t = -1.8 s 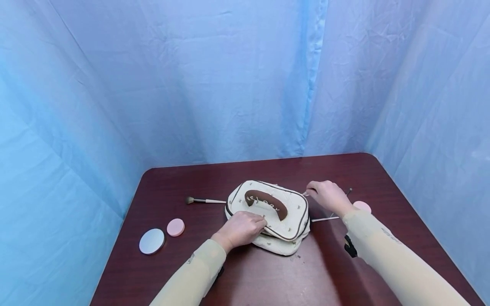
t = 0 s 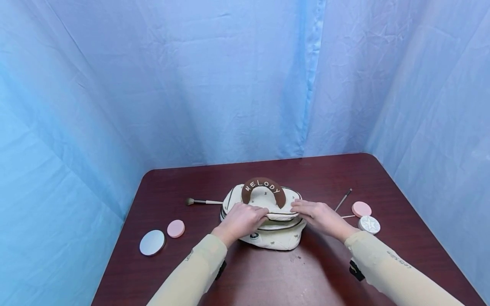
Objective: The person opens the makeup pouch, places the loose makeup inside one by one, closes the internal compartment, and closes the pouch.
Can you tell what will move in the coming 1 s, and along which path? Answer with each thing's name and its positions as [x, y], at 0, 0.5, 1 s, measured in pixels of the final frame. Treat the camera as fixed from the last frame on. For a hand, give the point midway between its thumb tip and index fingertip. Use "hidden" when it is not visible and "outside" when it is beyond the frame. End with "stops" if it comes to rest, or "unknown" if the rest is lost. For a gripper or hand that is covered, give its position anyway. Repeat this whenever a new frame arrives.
left hand: [265, 218] [254, 219] [239, 220]

